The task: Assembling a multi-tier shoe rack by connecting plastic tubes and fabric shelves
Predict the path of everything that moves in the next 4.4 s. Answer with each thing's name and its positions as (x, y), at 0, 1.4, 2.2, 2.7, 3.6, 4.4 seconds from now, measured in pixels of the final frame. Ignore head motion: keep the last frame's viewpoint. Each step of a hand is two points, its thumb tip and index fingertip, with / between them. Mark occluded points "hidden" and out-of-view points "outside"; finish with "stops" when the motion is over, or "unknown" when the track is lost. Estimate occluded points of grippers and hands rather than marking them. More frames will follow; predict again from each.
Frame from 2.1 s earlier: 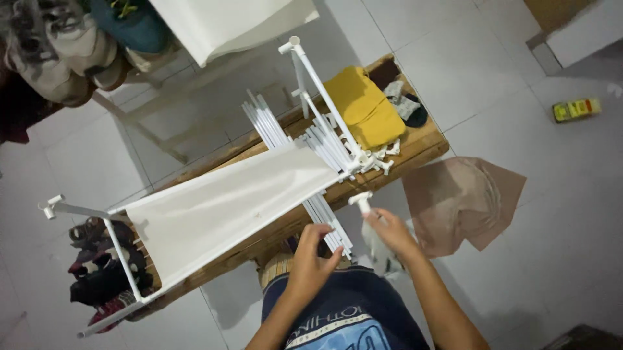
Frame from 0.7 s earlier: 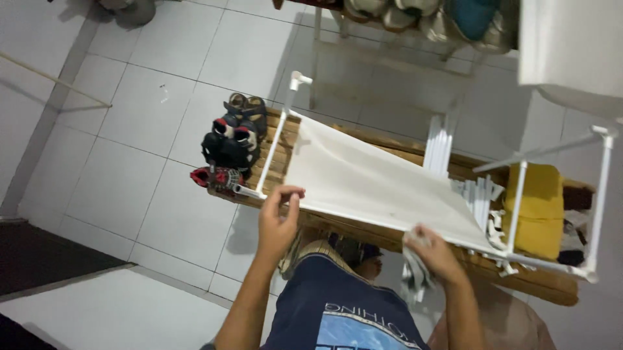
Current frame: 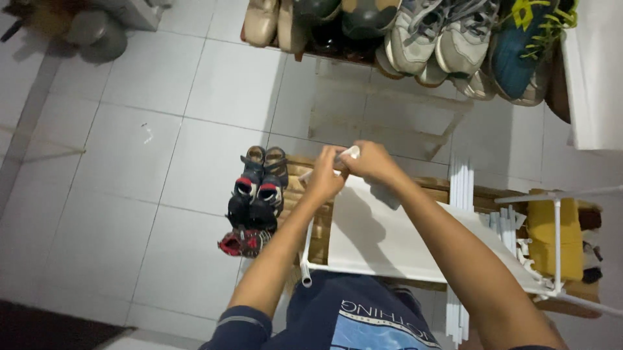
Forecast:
grey sock used as a wiping cloth: (386, 195) (406, 200) (426, 136) (426, 203) (433, 138) (419, 218)
white plastic corner connector: (349, 154) (362, 150) (359, 155) (368, 159) (364, 162) (376, 162)
left hand: (346, 168)/(344, 153) (360, 166)/(359, 173) (370, 179)/(366, 180) (369, 175)/(365, 179) (371, 174)/(368, 179) (374, 173)/(369, 178)
right hand: (340, 157)/(352, 150) (353, 160)/(369, 159) (369, 169)/(369, 170) (361, 167)/(377, 152) (379, 176)/(383, 178) (370, 172)/(377, 159)

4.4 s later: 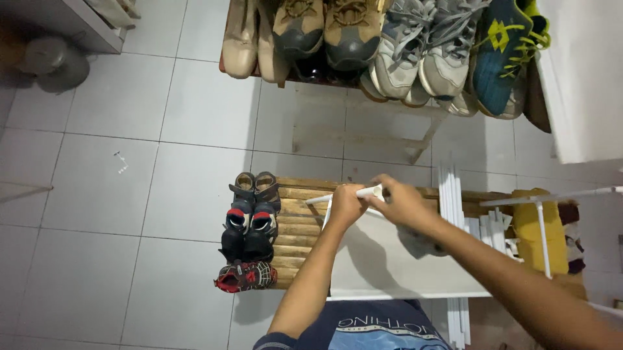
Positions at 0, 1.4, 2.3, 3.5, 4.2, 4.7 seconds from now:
grey sock used as a wiping cloth: (421, 244) (423, 256) (437, 301) (509, 307) (563, 343) outside
white plastic corner connector: (373, 192) (423, 198) (422, 246) (515, 303) (550, 332) outside
left hand: (368, 196)/(364, 201) (367, 200)/(361, 193) (423, 243)/(426, 234) (531, 315)/(508, 306) (523, 329)/(519, 322) outside/(597, 337)
right hand: (367, 200)/(372, 185) (422, 202)/(414, 192) (453, 263)/(451, 241) (504, 313)/(508, 300) outside/(575, 333) outside/(581, 344)

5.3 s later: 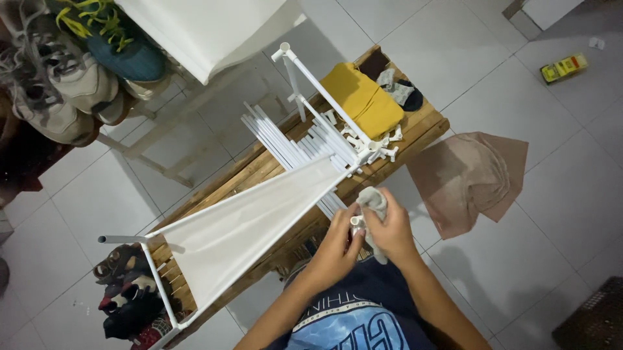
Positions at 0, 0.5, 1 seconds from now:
grey sock used as a wiping cloth: (373, 209) (350, 222) (389, 225)
left hand: (363, 232)/(360, 203) (350, 234)/(346, 215) (352, 226)/(354, 206)
right hand: (364, 208)/(366, 201) (359, 231)/(351, 208) (384, 203)/(387, 179)

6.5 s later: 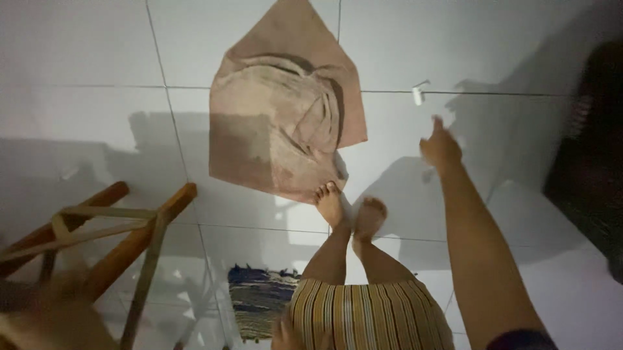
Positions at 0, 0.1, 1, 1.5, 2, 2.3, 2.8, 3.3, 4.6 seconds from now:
grey sock used as a wiping cloth: hidden hidden hidden hidden (372, 349) outside (106, 349) (86, 311) outside
white plastic corner connector: (419, 94) (419, 94) hidden hidden outside outside outside (22, 341) hidden
left hand: (322, 263)/(305, 252) (337, 187)/(333, 186) (342, 332)/(310, 320) outside outside outside outside outside outside
right hand: (424, 142)/(436, 120) (422, 111)/(433, 88) (366, 218)/(366, 218) (526, 328)/(520, 305) (357, 334)/(363, 318) outside/(236, 335) (67, 343)/(67, 345) (36, 307)/(46, 301) outside

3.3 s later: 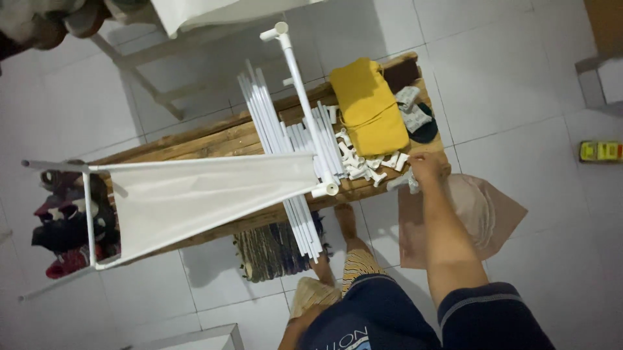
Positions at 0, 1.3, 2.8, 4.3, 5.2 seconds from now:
grey sock used as a wiping cloth: (403, 182) (189, 244) (136, 203) stops
white tube rack frame with fabric shelf: (204, 196) (204, 196) (183, 202) (160, 204) (151, 205)
short white tube: (56, 284) (56, 284) (82, 276) (127, 255) (129, 257)
left hand: (336, 311)/(341, 310) (249, 334)/(259, 332) (124, 243)/(138, 238) (136, 242)/(136, 245) (143, 243)/(143, 244)
right hand: (409, 157)/(409, 159) (171, 221)/(175, 229) (70, 281)/(88, 284) (136, 262)/(145, 251) (140, 262)/(147, 254)

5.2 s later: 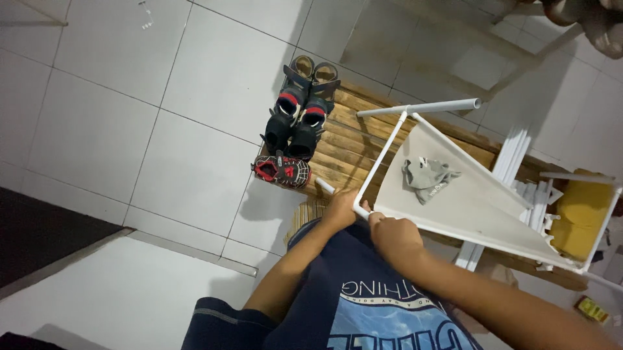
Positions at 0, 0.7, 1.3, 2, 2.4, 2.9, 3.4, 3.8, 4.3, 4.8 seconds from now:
grey sock used as a wiping cloth: (427, 178) (427, 178) (427, 178) (401, 173) (479, 187) (447, 182) (482, 190) (474, 192) (518, 210) (510, 227)
white tube rack frame with fabric shelf: (456, 199) (458, 202) (466, 194) (475, 193) stops
short white tube: (366, 214) (399, 185) (366, 174) (346, 184) (392, 179) (430, 206) (426, 216) (433, 215) (457, 236) (463, 247)
left hand: (366, 202)/(359, 201) (365, 219)/(353, 188) (374, 187)/(376, 182) (353, 186)/(358, 183) (388, 192)/(393, 194) (438, 214)/(431, 220) (431, 212)/(411, 232) (432, 224)/(422, 239) (458, 235)/(438, 256) (469, 258)/(466, 267)
right hand: (381, 228)/(382, 221) (410, 206)/(405, 202) (370, 199)/(369, 184) (410, 180)/(413, 173) (485, 194)/(478, 196) (453, 200)/(458, 209) (527, 179)/(501, 172) (512, 175)/(486, 173) (578, 217)/(540, 206) (521, 226)/(508, 219)

